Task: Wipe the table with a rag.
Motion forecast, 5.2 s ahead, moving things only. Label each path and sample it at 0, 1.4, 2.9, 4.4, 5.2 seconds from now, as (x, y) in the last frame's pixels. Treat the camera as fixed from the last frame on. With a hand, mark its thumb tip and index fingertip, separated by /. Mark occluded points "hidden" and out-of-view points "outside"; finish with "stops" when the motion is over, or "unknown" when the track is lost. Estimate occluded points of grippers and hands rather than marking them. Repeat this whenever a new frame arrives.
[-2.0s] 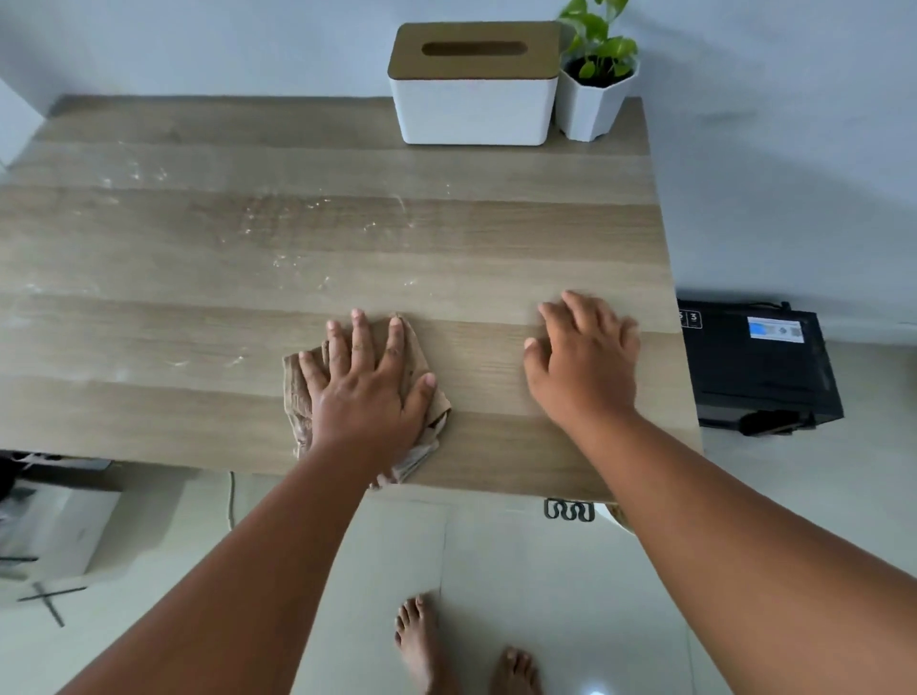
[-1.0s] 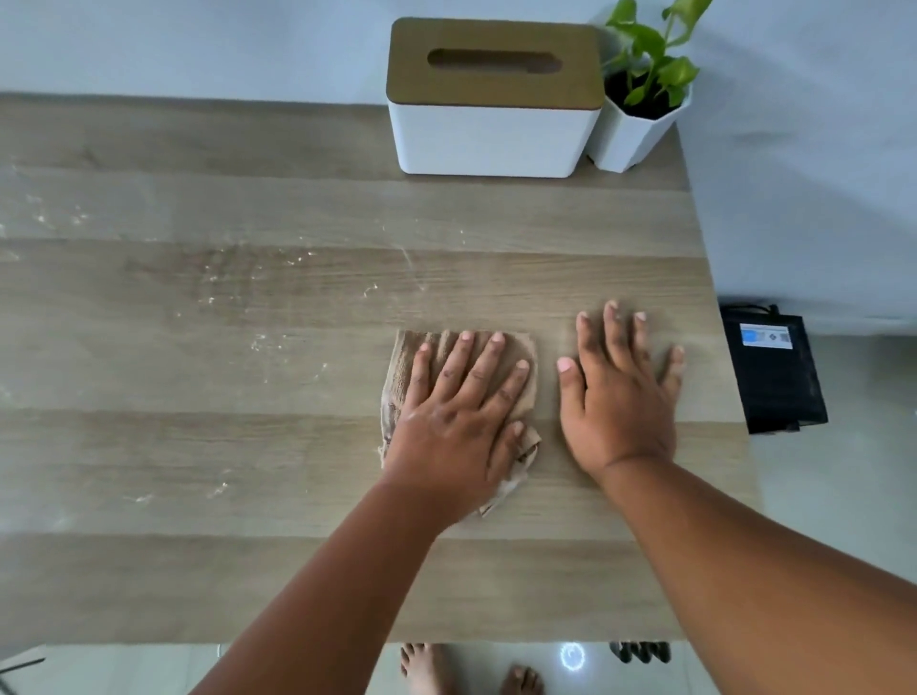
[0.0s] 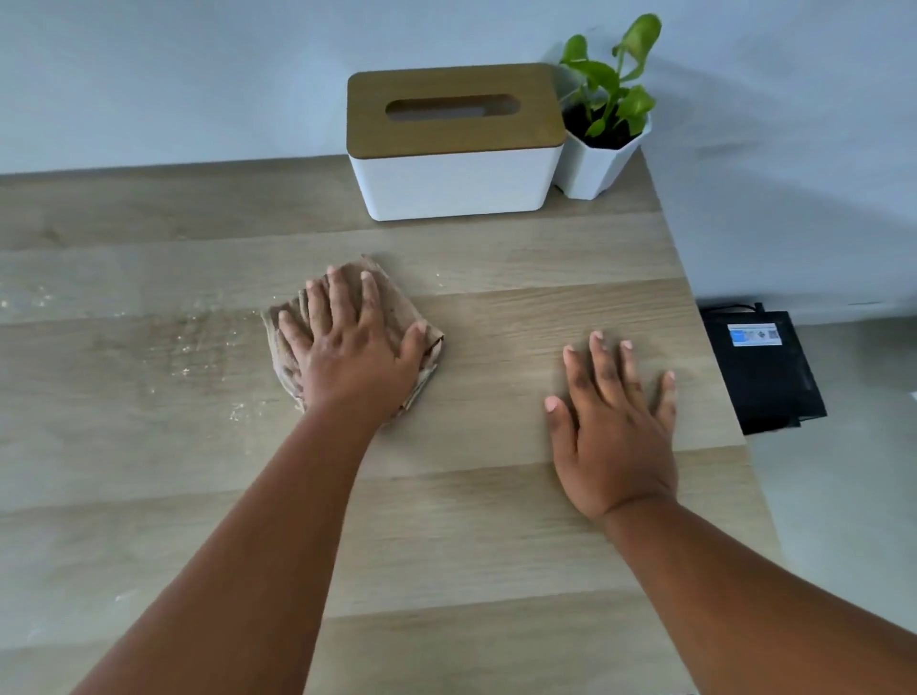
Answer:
beige rag: (352, 338) (348, 316) (412, 333) (360, 451) (373, 669)
left hand: (417, 324)/(365, 277) (400, 305)/(372, 254) (466, 333)/(449, 277) (420, 440)/(389, 366) (432, 671)/(421, 573)
right hand: (560, 396)/(575, 347) (567, 405)/(574, 346) (566, 404)/(575, 347) (560, 404)/(570, 347) (500, 531)/(492, 496)

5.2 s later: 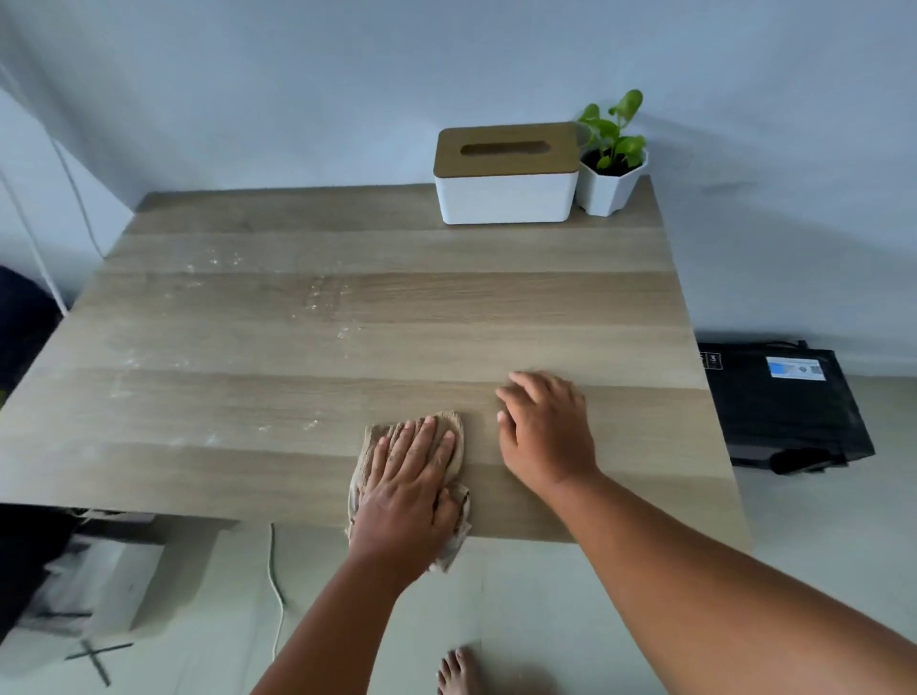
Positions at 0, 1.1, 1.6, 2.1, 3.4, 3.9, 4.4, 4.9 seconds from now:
beige rag: (410, 484) (338, 451) (335, 364) (307, 368) (301, 319) (327, 334) (379, 320) (351, 250)
left hand: (449, 490)/(449, 437) (380, 446)/(383, 403) (376, 355)/(363, 314) (344, 365)/(353, 325) (330, 306)/(334, 281) (354, 337)/(372, 311) (415, 323)/(422, 293) (390, 241)/(375, 220)
right hand: (507, 420)/(505, 401) (441, 380)/(458, 347) (445, 381)/(464, 347) stops

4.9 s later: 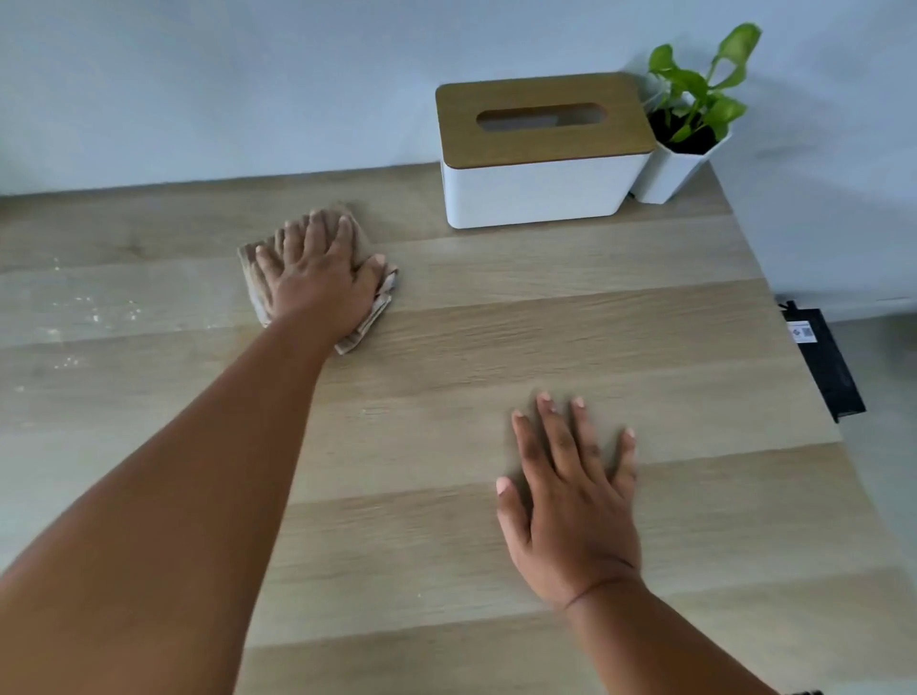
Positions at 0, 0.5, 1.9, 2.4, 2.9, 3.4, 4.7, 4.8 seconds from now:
beige rag: (318, 278) (313, 267) (365, 583) (384, 411) (317, 588) (393, 569) (180, 631) (158, 676)
left hand: (378, 261)/(344, 227) (366, 264)/(349, 226) (423, 623)/(431, 538) (450, 434)/(424, 354) (388, 610)/(370, 507) (453, 571)/(432, 499) (240, 611)/(221, 537) (221, 667)/(219, 584)
right hand: (507, 486)/(524, 421) (506, 487)/(524, 420) (509, 483)/(522, 417) (511, 481)/(524, 415) (519, 488)/(521, 421) (495, 508)/(504, 437) (306, 504)/(330, 439) (305, 504)/(332, 436)

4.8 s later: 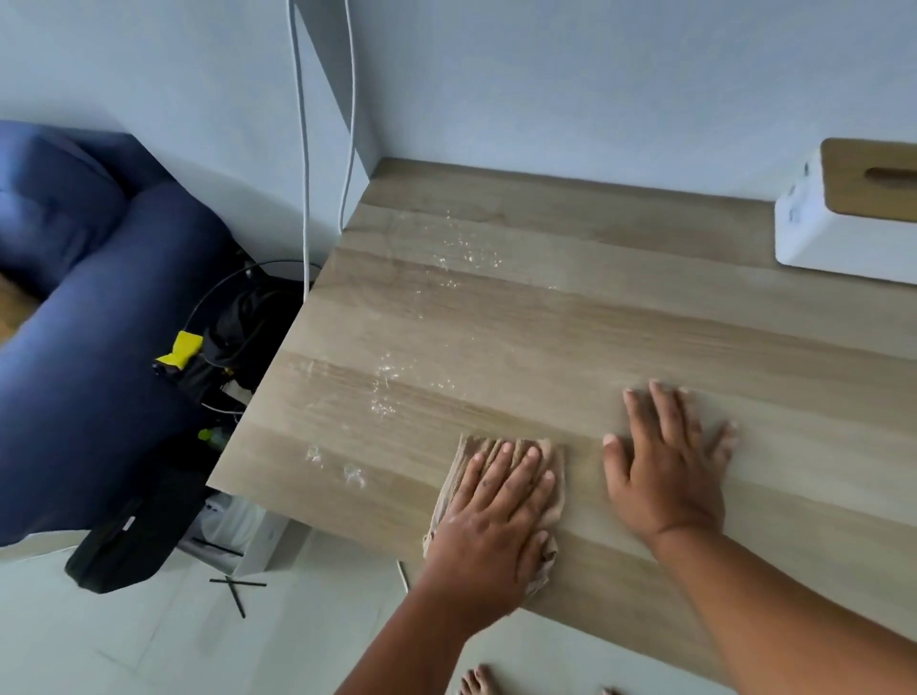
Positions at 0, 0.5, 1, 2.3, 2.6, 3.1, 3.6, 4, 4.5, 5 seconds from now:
beige rag: (496, 516) (503, 467) (316, 453) (300, 419) (373, 391) (348, 378) (348, 406) (451, 439) (475, 403) (437, 389)
left hand: (540, 530)/(546, 473) (545, 484)/(541, 420) (369, 439)/(330, 396) (341, 410)/(328, 369) (415, 386)/(403, 341) (401, 375)/(372, 329) (384, 397)/(380, 364) (496, 453)/(496, 410) (521, 409)/(517, 362) (483, 391)/(472, 348)

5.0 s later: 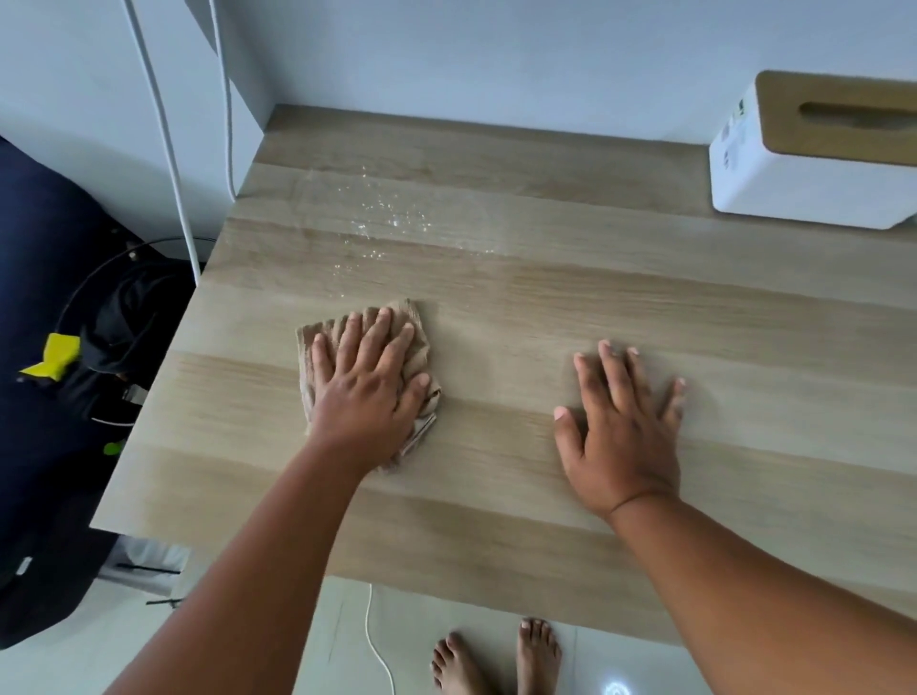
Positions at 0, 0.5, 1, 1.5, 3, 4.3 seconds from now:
beige rag: (368, 380) (356, 416) (450, 424) (445, 370) (417, 422) (249, 353)
left hand: (422, 376)/(405, 328) (403, 423)/(402, 378) (495, 438)/(504, 388) (493, 369)/(483, 318) (464, 436)/(458, 378) (288, 355)/(295, 318)
right hand: (564, 411)/(583, 360) (566, 411)/(584, 360) (566, 412)/(585, 361) (567, 413)/(587, 360) (552, 370)/(567, 340) (522, 334)/(555, 298)

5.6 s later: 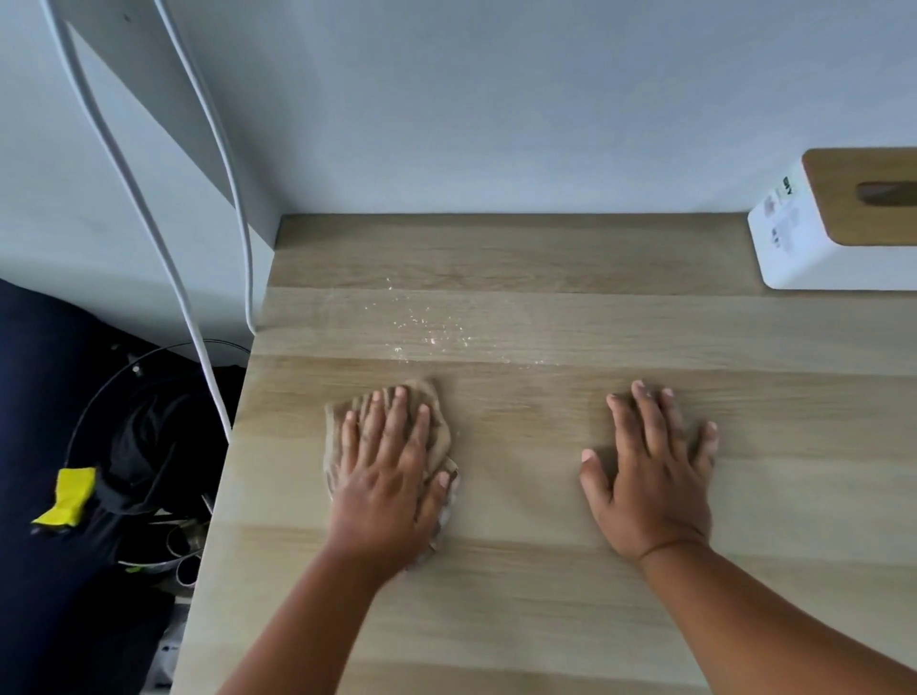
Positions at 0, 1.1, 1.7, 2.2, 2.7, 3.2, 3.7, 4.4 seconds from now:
beige rag: (390, 467) (454, 432) (474, 425) (479, 464) (496, 454) (340, 417) (357, 441) (381, 440)
left hand: (442, 472)/(420, 409) (511, 426)/(476, 365) (516, 430)/(520, 376) (511, 473)/(532, 427) (533, 462)/(547, 409) (383, 407)/(361, 355) (398, 442)/(393, 384) (423, 444)/(420, 386)

